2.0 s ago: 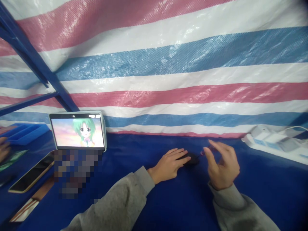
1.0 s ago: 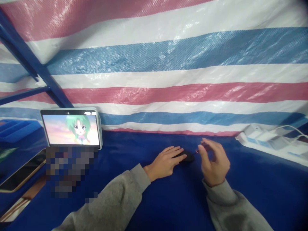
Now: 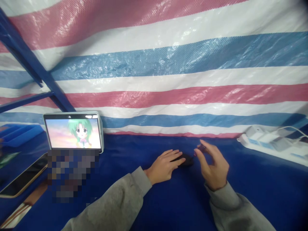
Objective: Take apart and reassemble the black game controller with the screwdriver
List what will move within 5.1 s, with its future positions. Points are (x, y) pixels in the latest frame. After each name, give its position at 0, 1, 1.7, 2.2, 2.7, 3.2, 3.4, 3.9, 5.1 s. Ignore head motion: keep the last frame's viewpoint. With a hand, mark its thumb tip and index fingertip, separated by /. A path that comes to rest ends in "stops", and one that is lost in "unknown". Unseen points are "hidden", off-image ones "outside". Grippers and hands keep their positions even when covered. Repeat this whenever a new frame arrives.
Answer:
black computer mouse: (184, 160) (176, 157) stops
small screwdriver with clear and red handle: (197, 151) (195, 166) (185, 176) stops
left hand: (177, 166)/(186, 160) (177, 158)/(178, 150) (172, 154)/(175, 150) (169, 155)/(173, 153) (168, 153)/(172, 154) stops
right hand: (198, 151)/(200, 142) (190, 158)/(191, 152) (181, 161)/(181, 152) stops

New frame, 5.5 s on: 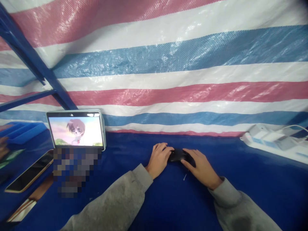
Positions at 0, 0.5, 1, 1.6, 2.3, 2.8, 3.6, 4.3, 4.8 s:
small screwdriver with clear and red handle: (186, 174) (186, 174) (186, 174) (186, 174) (191, 166) (206, 152) (197, 154) stops
left hand: (169, 151)/(175, 151) (169, 151)/(174, 151) (170, 156)/(175, 151) (176, 162)/(177, 151) (179, 160)/(179, 149) (181, 167)/(183, 157) stops
right hand: (183, 159)/(182, 151) (182, 159)/(183, 150) (182, 160)/(182, 151) (184, 162)/(182, 149) (191, 155)/(191, 152) (211, 150)/(222, 139) (199, 155)/(202, 143) (201, 153)/(207, 141) (196, 152)/(206, 142)

